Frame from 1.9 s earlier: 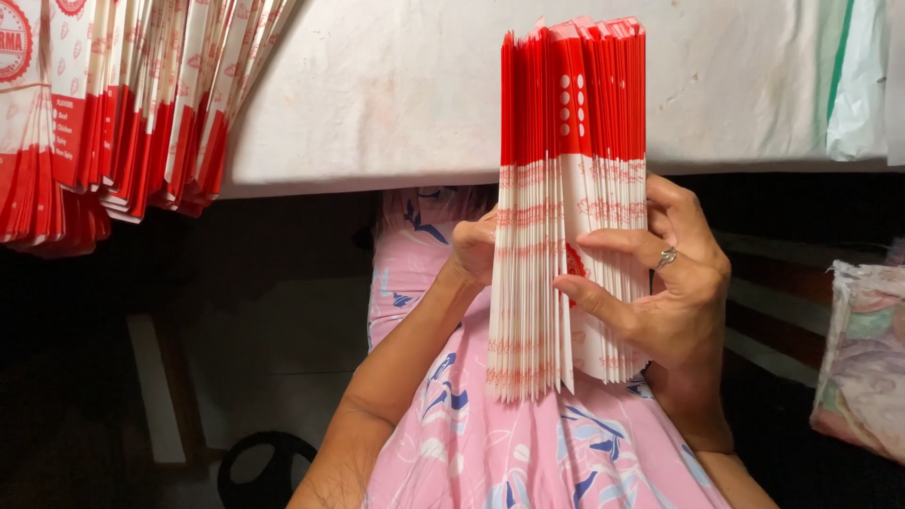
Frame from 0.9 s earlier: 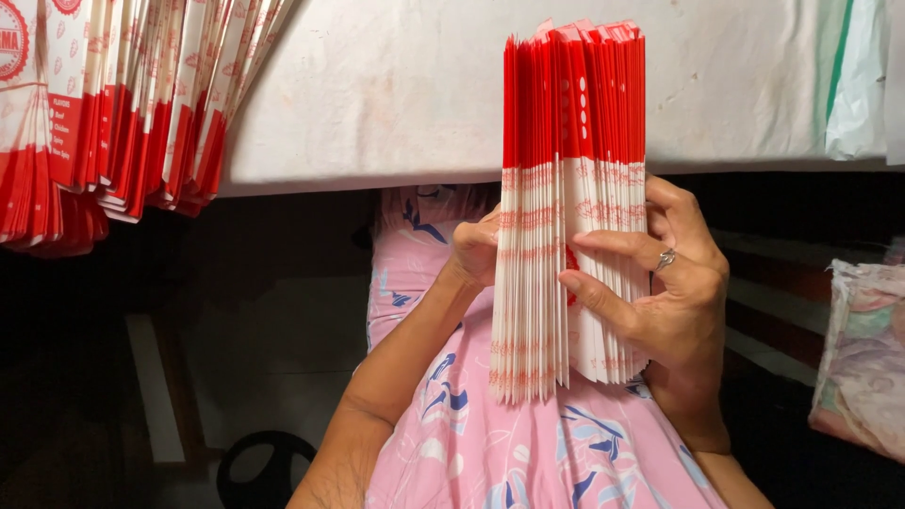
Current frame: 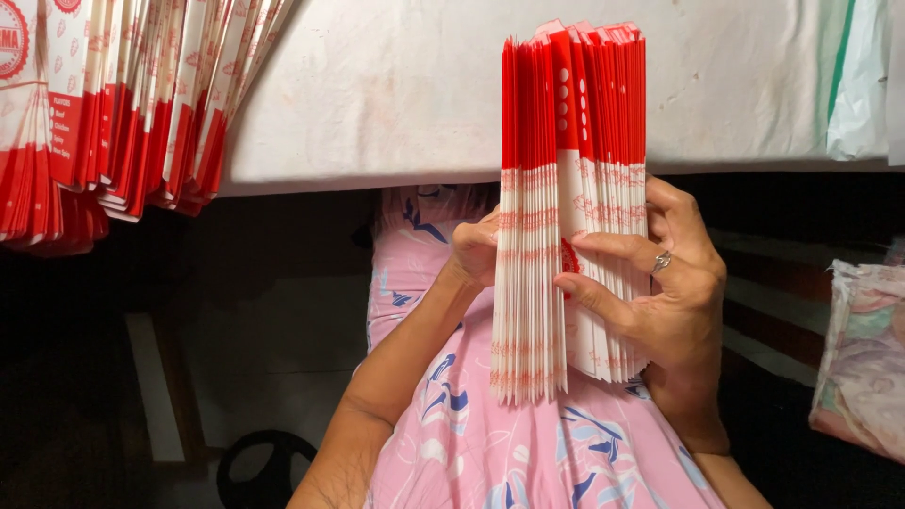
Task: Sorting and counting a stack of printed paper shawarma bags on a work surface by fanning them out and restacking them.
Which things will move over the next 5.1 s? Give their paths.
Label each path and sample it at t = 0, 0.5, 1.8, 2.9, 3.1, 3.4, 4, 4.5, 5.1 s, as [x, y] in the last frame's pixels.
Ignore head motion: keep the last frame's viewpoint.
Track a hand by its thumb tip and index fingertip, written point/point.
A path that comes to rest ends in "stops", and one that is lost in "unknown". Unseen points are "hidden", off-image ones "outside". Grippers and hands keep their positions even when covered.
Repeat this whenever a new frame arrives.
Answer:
left hand: [503, 242]/[548, 221] [507, 236]/[538, 222] [512, 242]/[552, 216] [513, 242]/[549, 224] [512, 243]/[549, 219] [512, 241]/[553, 213] [515, 236]/[554, 212] stops
right hand: [559, 275]/[581, 237] [583, 254]/[582, 237] [559, 277]/[585, 238] [572, 265]/[583, 234] [555, 284]/[584, 234] [557, 280]/[585, 231] [590, 249]/[591, 213] [572, 250]/[578, 234] [581, 242]/[576, 208]

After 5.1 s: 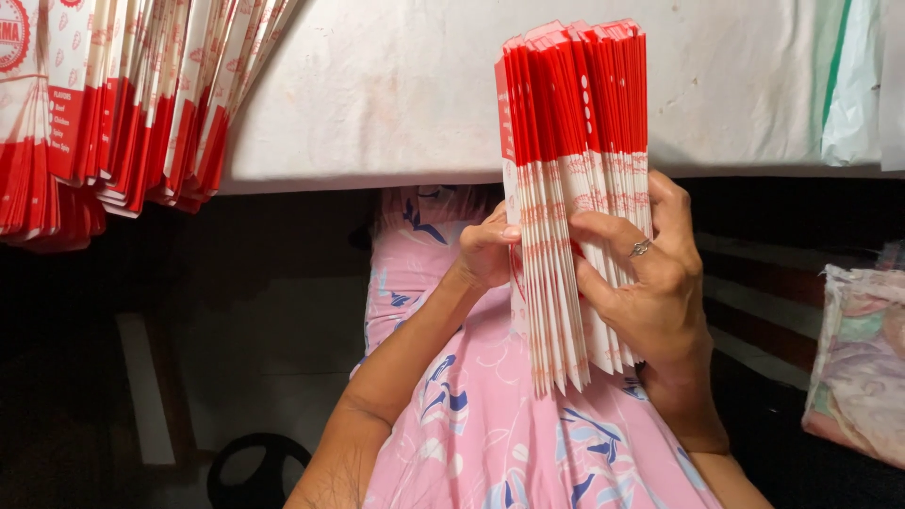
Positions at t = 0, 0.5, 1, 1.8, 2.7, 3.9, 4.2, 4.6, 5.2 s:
thick stack of red and white shawarma bags: [597, 201] [600, 199] [647, 147] [745, 41] stops
left hand: [520, 235]/[549, 218] [523, 231]/[556, 206] [519, 214]/[550, 175] [501, 216]/[566, 174] [511, 227]/[550, 203] [503, 232]/[546, 216] [505, 231]/[549, 201] [509, 228]/[556, 197] [507, 226]/[549, 198]
right hand: [583, 245]/[579, 212] [594, 242]/[609, 185] unknown

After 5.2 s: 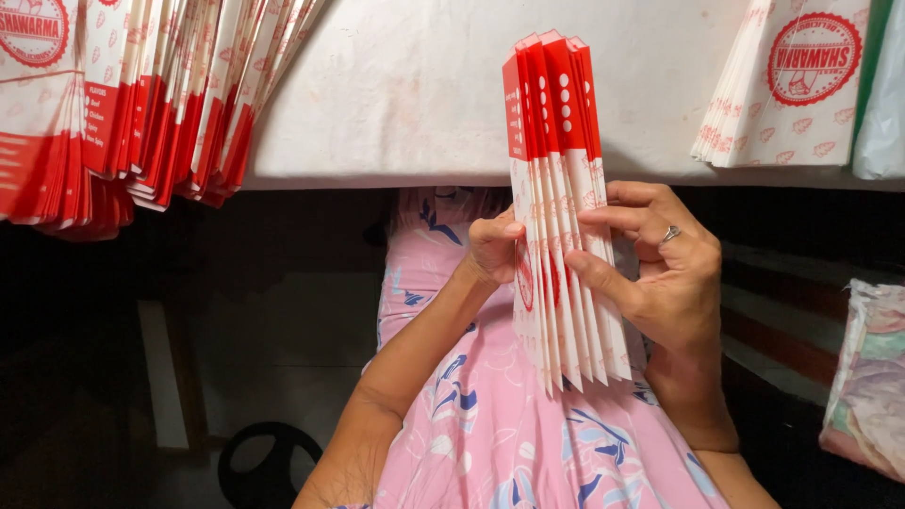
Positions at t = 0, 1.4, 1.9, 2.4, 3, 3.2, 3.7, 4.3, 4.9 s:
thin stack of red and white shawarma bags: [563, 212] [476, 104] [483, 71] [484, 79] [502, 91] stops
small bunch of nested shawarma bags: hidden hidden hidden [85, 66] [493, 80] [510, 115] [494, 126] [350, 5] [340, 22]
few nested shawarma bags: hidden hidden hidden hidden hidden hidden [634, 82] outside [599, 75]
left hand: [522, 229]/[566, 203] [525, 180]/[527, 147] [110, 48]/[42, 60] [155, 55]/[51, 46] [402, 177]/[391, 98] [422, 209]/[409, 123] [410, 208]/[396, 122] [376, 89]/[267, 20] [494, 105]/[499, 94]
right hand: [571, 247]/[587, 217] [564, 118]/[550, 63] [524, 137]/[487, 13] [524, 151]/[496, 34] outside [604, 44]/[625, 15] [612, 45]/[636, 26] [838, 8]/outside [733, 62]/[759, 36]

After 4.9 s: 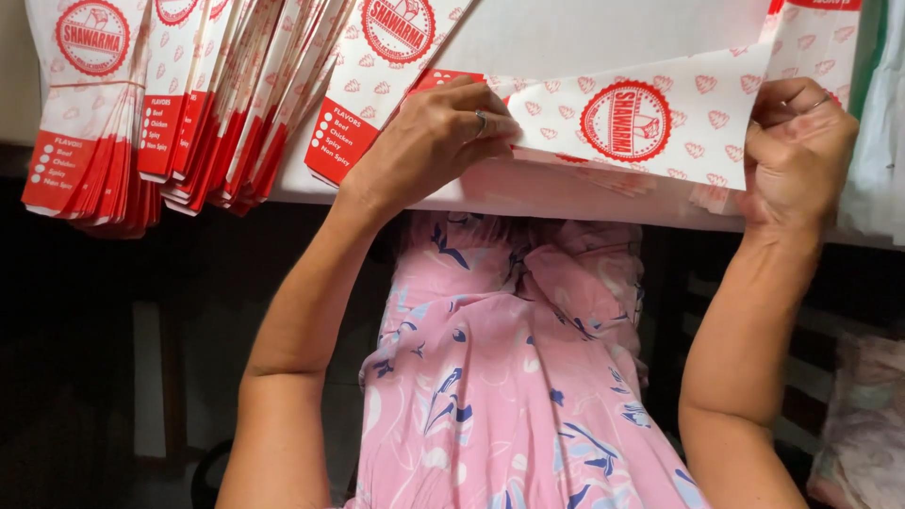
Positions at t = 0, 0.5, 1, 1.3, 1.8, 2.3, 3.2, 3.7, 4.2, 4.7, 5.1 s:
small bunch of nested shawarma bags: [385, 59] [385, 59] [385, 59] [385, 59] [385, 59] [385, 59] [385, 59] [386, 55] [393, 45] [518, 121] [565, 176]
few nested shawarma bags: [608, 122] [587, 114] [568, 129] [608, 246] [583, 241] [571, 207] [626, 234] [568, 117] [569, 120] hidden hidden
single red and white shawarma bag: hidden hidden hidden [572, 80] [561, 119] [564, 113] hidden hidden hidden hidden hidden
left hand: [514, 141]/[518, 132] [493, 99]/[471, 100] [513, 127]/[488, 119] [489, 55]/[477, 51] [510, 136]/[499, 137] [530, 191]/[523, 186] [487, 108]/[484, 121] [399, 118]/[358, 100] [380, 101]/[344, 71] [418, 168]/[404, 161] [467, 155]/[469, 153]
right hand: [728, 119]/[751, 98] [685, 113]/[806, 30] [571, 103]/[573, 97] [666, 326]/[637, 291] [627, 233]/[624, 229] [595, 199]/[599, 173] [710, 333]/[761, 276] [530, 170]/[549, 152] [543, 166]/[555, 147] [653, 64]/[670, 17] [641, 103]/[657, 110]

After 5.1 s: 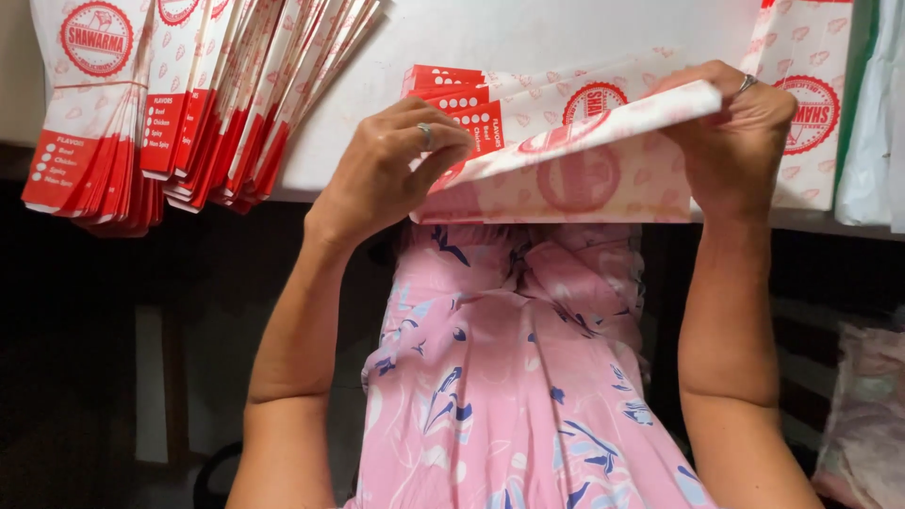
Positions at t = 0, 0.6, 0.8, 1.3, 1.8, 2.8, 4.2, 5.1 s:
small bunch of nested shawarma bags: [566, 167] [593, 160] [599, 170] [599, 172] [635, 325] [602, 207] [612, 207] [614, 237]
single red and white shawarma bag: hidden hidden [592, 116] [594, 118] [570, 95] [563, 108] [563, 108] hidden
single red and white shawarma bag: hidden hidden hidden hidden hidden [607, 152] [609, 166] [565, 99]
left hand: [469, 148]/[471, 146] [504, 175]/[492, 164] [505, 173]/[486, 166] [504, 166]/[473, 165] [513, 75]/[513, 80] [534, 210]/[508, 198] [545, 216]/[532, 204] [557, 141]/[521, 147]
right hand: [641, 97]/[656, 103] [632, 161]/[731, 78] [636, 165]/[761, 117] [640, 180]/[706, 89] [755, 313]/[709, 288] [647, 220]/[708, 164] [666, 224]/[744, 175] [671, 221]/[696, 221]

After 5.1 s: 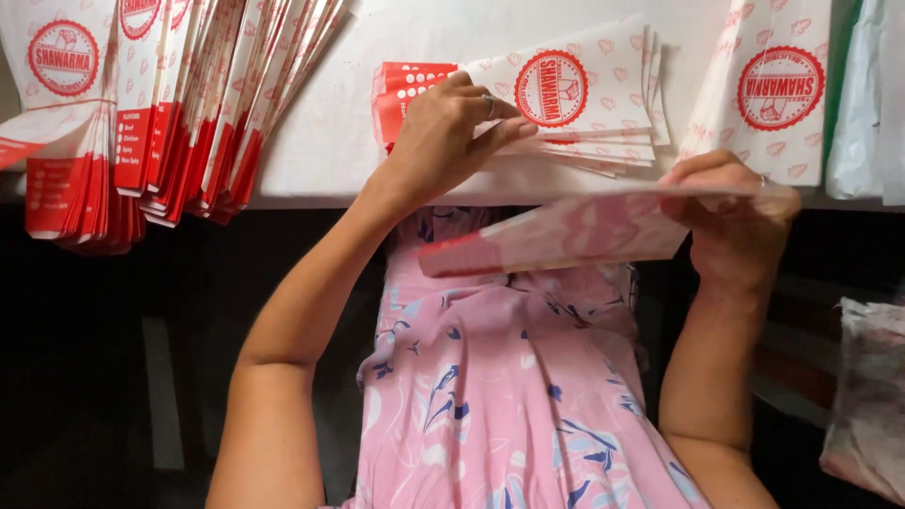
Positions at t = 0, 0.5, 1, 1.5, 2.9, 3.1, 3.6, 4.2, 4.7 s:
small bunch of nested shawarma bags: [587, 230] [580, 208] [587, 209] [640, 309] [589, 207] [612, 306] [587, 251] [592, 200] [641, 324]
single red and white shawarma bag: hidden hidden [597, 158] [556, 72] [543, 79] hidden hidden hidden hidden
single red and white shawarma bag: hidden hidden hidden hidden [597, 144] [549, 104] [542, 90] [533, 91] hidden
single red and white shawarma bag: hidden hidden hidden hidden hidden hidden hidden [588, 165] [549, 96]
left hand: [534, 132]/[499, 140] [527, 208]/[522, 204] [530, 209]/[517, 198] [494, 47]/[494, 47] [525, 178]/[506, 167] [505, 58]/[495, 47] [532, 134]/[499, 124] [536, 209]/[525, 197] [501, 41]/[494, 33]
right hand: [657, 207]/[683, 205] [648, 186]/[673, 173] [656, 212]/[725, 158] [804, 285]/[726, 261] [657, 231]/[729, 153] [736, 284]/[722, 290] [675, 209]/[699, 204] [662, 208]/[753, 166] [774, 303]/[740, 276]

